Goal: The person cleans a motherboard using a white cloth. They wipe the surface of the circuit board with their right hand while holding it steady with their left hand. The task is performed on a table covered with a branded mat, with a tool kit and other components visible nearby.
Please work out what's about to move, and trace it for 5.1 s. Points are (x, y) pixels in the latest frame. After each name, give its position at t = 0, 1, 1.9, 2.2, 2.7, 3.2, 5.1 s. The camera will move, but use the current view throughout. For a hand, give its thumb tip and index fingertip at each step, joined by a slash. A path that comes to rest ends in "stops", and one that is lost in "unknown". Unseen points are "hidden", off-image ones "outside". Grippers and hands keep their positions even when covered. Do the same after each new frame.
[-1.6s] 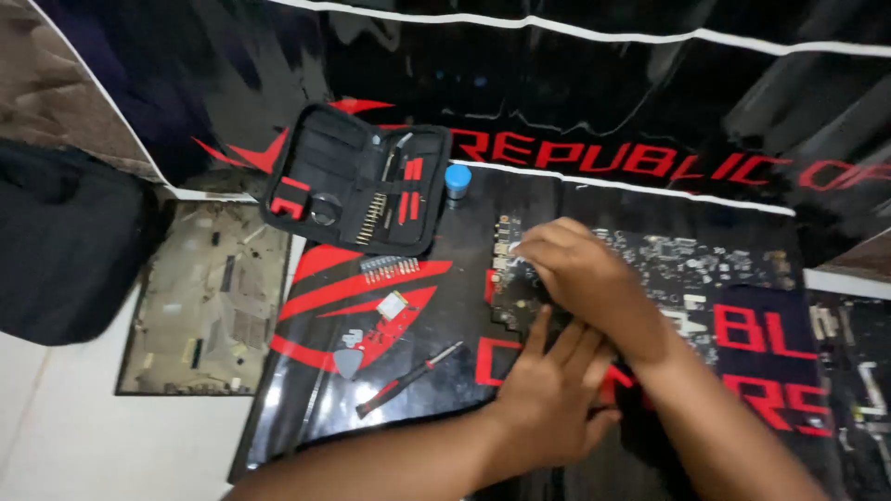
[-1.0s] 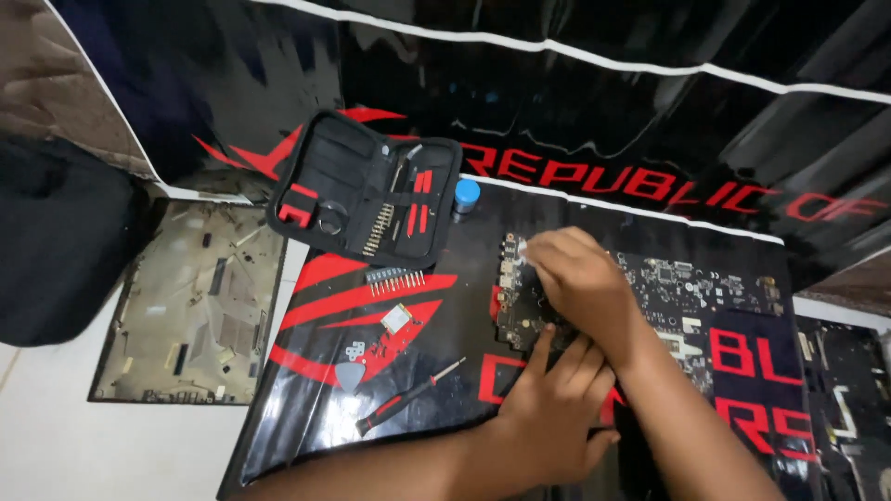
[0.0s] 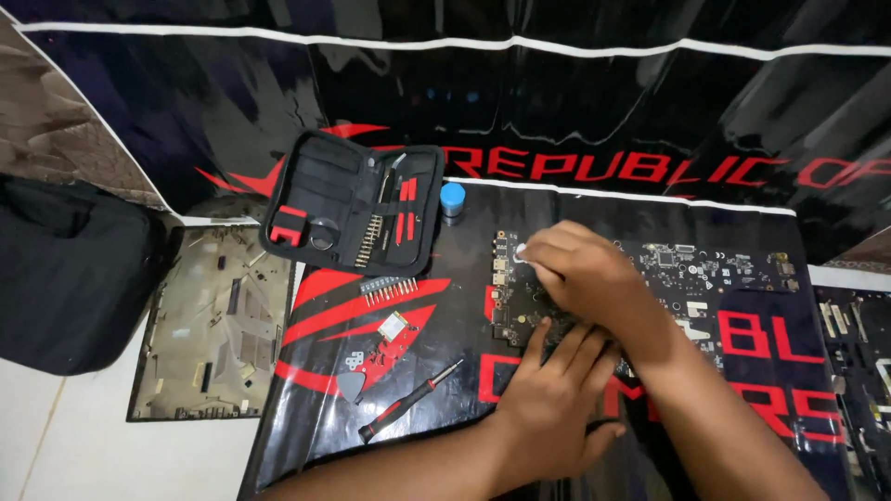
left hand: (622, 431)/(617, 347) (621, 433)/(614, 348) (623, 430)/(613, 347) (621, 432)/(611, 350) (620, 432)/(611, 353) (621, 431)/(610, 351) (650, 487)/(646, 499)

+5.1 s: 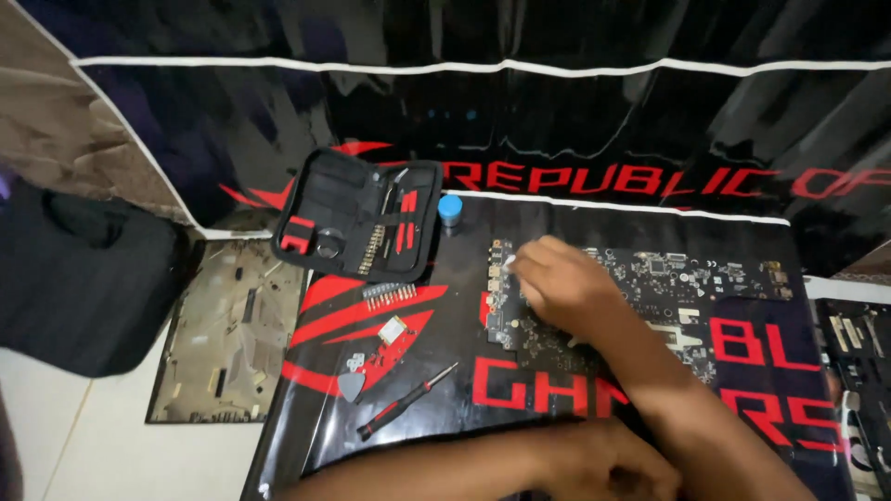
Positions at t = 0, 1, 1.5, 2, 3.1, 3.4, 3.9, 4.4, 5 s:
small white cloth: (510, 262) (511, 280) (515, 268) (516, 264) (509, 274) (509, 273) (514, 265) (512, 277) (505, 283)
left hand: (628, 488)/(622, 498) (659, 472)/(645, 451) (658, 474)/(644, 454) stops
right hand: (523, 275)/(511, 272) (522, 280)/(514, 283) (523, 278)/(517, 277) (529, 276)/(518, 273) (522, 281)/(514, 279) (522, 279)/(512, 280) (525, 279)/(517, 275) (515, 288)/(521, 291) (513, 289)/(513, 292)

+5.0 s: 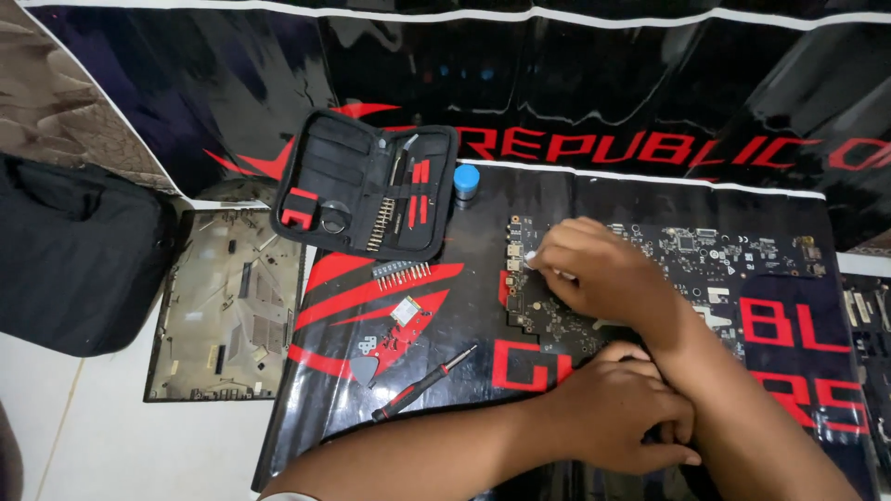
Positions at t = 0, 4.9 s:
left hand: (693, 458)/(673, 439) outside/(650, 487)
right hand: (539, 265)/(539, 268) (535, 263)/(523, 253)

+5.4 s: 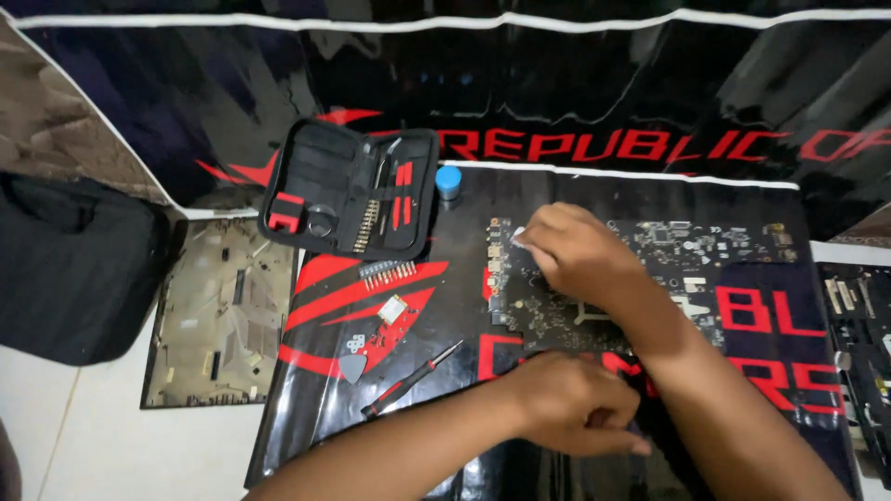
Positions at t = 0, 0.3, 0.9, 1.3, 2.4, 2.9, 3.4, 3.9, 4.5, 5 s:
small white cloth: (518, 237) (507, 233) (511, 223) (519, 235) (546, 242) (550, 244) (556, 244) (567, 234) (576, 222) (573, 218)
left hand: (641, 444)/(598, 422) (636, 419)/(611, 405) (634, 400)/(628, 376) (586, 373)/(623, 367) (624, 397)/(617, 370) (628, 402)/(620, 373) (628, 402)/(619, 373) (618, 402)/(623, 364) (620, 387)/(606, 315) (622, 389)/(607, 316)
right hand: (529, 246)/(522, 239) (524, 246)/(506, 241) (540, 238)/(515, 230) (539, 245)/(524, 244) (567, 258)/(545, 248) (577, 260)/(552, 254) (577, 259)/(557, 254) (588, 249)/(567, 241) (591, 239)/(577, 225) (601, 237)/(574, 222)

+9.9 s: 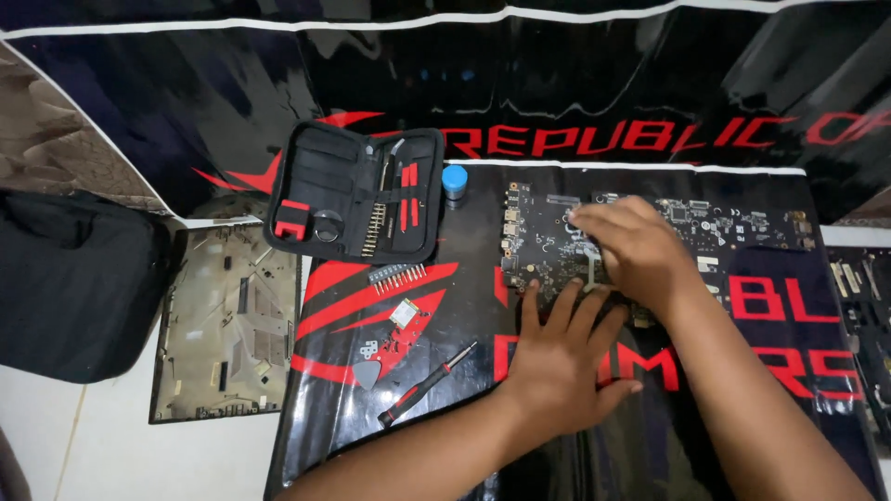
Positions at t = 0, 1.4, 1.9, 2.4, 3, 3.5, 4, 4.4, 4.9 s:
small white cloth: (572, 216) (551, 222) (553, 229) (573, 212) (569, 214) (559, 229) (559, 223) (555, 229) (553, 229)
black laptop motherboard: (649, 252) (650, 253) (651, 251) (657, 251) (671, 243) stops
right hand: (610, 241)/(571, 218) (596, 246)/(549, 227) (591, 242)/(552, 236) (602, 231)/(570, 216) (601, 243)/(569, 214) (602, 239)/(559, 237) (595, 238)/(559, 227) (592, 241)/(555, 235) (587, 241)/(553, 237)

